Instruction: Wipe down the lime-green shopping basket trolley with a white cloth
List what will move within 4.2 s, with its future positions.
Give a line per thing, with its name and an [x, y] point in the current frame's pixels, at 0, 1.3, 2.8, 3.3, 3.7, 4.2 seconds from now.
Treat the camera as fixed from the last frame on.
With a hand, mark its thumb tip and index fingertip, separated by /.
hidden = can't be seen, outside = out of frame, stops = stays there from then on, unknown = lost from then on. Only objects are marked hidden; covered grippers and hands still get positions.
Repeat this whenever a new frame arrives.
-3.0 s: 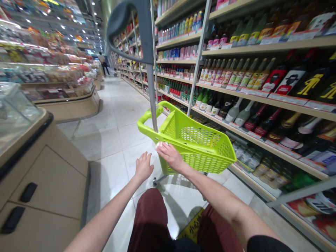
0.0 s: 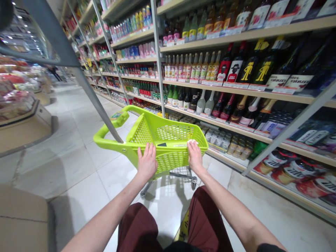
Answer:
lime-green shopping trolley: [160, 143] [165, 139] [164, 142] [157, 139] [152, 136] [152, 139]
white cloth: [192, 143] [138, 104] [132, 144] [152, 141] [147, 142] [158, 130]
left hand: [156, 160]/[156, 146] [127, 146]/[116, 130] [131, 155]/[129, 146] [150, 158]/[144, 141] [151, 157]/[147, 140] [145, 152]/[144, 135]
right hand: [192, 154]/[187, 143] [149, 123]/[135, 109] [142, 155]/[129, 146] [163, 153]/[151, 143] [154, 159]/[142, 147] [155, 146]/[147, 135]

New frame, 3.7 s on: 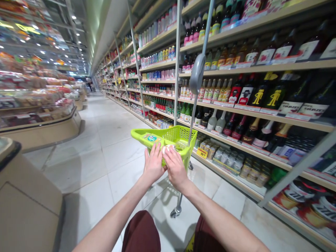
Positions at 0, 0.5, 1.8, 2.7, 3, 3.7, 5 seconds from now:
white cloth: [167, 149] [176, 140] [168, 144] [168, 143] [155, 144] [170, 143] [177, 141]
left hand: [167, 163]/[166, 148] [163, 158]/[164, 144] [166, 154]/[168, 137] [166, 152]/[172, 144] [155, 152]/[159, 144] [171, 153]/[176, 144] [176, 153]/[182, 146]
right hand: [172, 165]/[164, 153] [172, 154]/[167, 144] [166, 151]/[170, 133] [178, 151]/[178, 142] [179, 152]/[180, 143] [180, 153]/[180, 143] [182, 153]/[181, 142]

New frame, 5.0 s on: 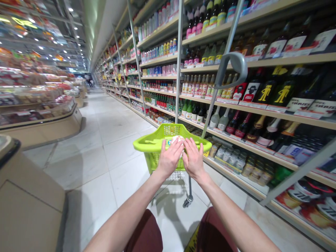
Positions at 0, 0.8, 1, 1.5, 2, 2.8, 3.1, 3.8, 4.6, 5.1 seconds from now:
lime-green shopping trolley: [170, 149] [172, 149] [173, 149] [175, 148] [180, 150] [183, 150] [182, 149] [181, 147] [184, 152] [186, 153]
white cloth: [178, 140] [178, 143] [176, 141] [196, 142] [202, 141] [201, 141] [192, 151] [212, 147] [205, 147] [197, 148]
left hand: [178, 153]/[184, 145] [177, 157]/[174, 138] [165, 151]/[164, 137] [164, 151]/[161, 145] [167, 155]/[163, 148] [181, 161]/[178, 151] [189, 163]/[183, 150] [186, 164]/[183, 148] [193, 166]/[192, 151] [187, 167]/[187, 154]
right hand: [184, 152]/[183, 141] [176, 151]/[180, 134] [175, 153]/[170, 144] [200, 152]/[194, 144] [203, 151]/[198, 142] [203, 149]/[198, 141] [197, 160]/[190, 150] [214, 156]/[209, 146] [206, 157]/[201, 149] [198, 156]/[194, 150]

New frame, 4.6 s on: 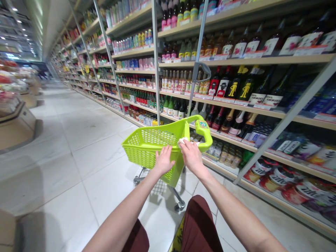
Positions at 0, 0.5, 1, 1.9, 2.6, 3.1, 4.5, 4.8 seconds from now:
white cloth: [183, 141] [176, 143] [191, 139] [189, 160] [183, 166] [174, 165] [143, 153] [141, 157]
left hand: [174, 161]/[171, 146] [167, 163]/[167, 150] [161, 166]/[160, 153] [176, 182]/[176, 168] [169, 181]/[171, 166] [162, 181]/[162, 166] [137, 174]/[137, 161] [133, 177]/[132, 165]
right hand: [184, 151]/[179, 144] [177, 151]/[173, 145] [194, 148]/[190, 141] [193, 173]/[186, 167] [187, 176]/[180, 170] [177, 176]/[170, 169] [147, 161]/[140, 156] [145, 165]/[139, 161]

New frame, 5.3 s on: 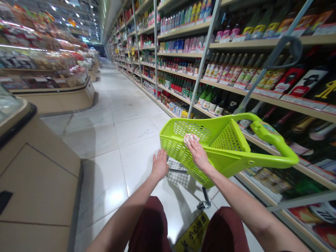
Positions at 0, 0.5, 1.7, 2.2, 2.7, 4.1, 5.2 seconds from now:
white cloth: [191, 139] [173, 159] [207, 156] [217, 169] [237, 159] [232, 149] [224, 153]
right hand: [192, 150]/[185, 143] [175, 167]/[169, 161] [211, 170]/[205, 162] [221, 182]/[214, 173] [242, 175]/[235, 166] [230, 161]/[223, 150] [226, 165]/[218, 155]

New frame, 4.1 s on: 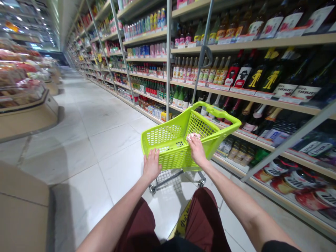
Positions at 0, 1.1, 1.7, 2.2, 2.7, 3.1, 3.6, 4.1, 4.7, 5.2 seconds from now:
lime-green shopping trolley: [181, 142] [180, 140] [181, 141] [186, 139] [191, 142] stops
white cloth: [193, 137] [188, 141] [190, 149] [193, 162] [204, 160] [207, 160] [207, 161] [188, 158] [177, 169] [184, 176]
left hand: [158, 164]/[158, 150] [169, 170]/[169, 156] [170, 166]/[169, 157] [180, 165]/[179, 158] [173, 168]/[177, 157] [173, 168]/[176, 156] [169, 172]/[174, 160] [167, 170]/[171, 158] [165, 177]/[167, 166] [170, 185]/[173, 173]
right hand: [194, 146]/[187, 138] [191, 150]/[184, 144] [195, 159]/[187, 152] [195, 180]/[187, 167] [204, 173]/[198, 162] [205, 173]/[201, 164] [205, 175]/[201, 164] [189, 171]/[183, 161] [178, 181]/[174, 174] [184, 185]/[178, 179]

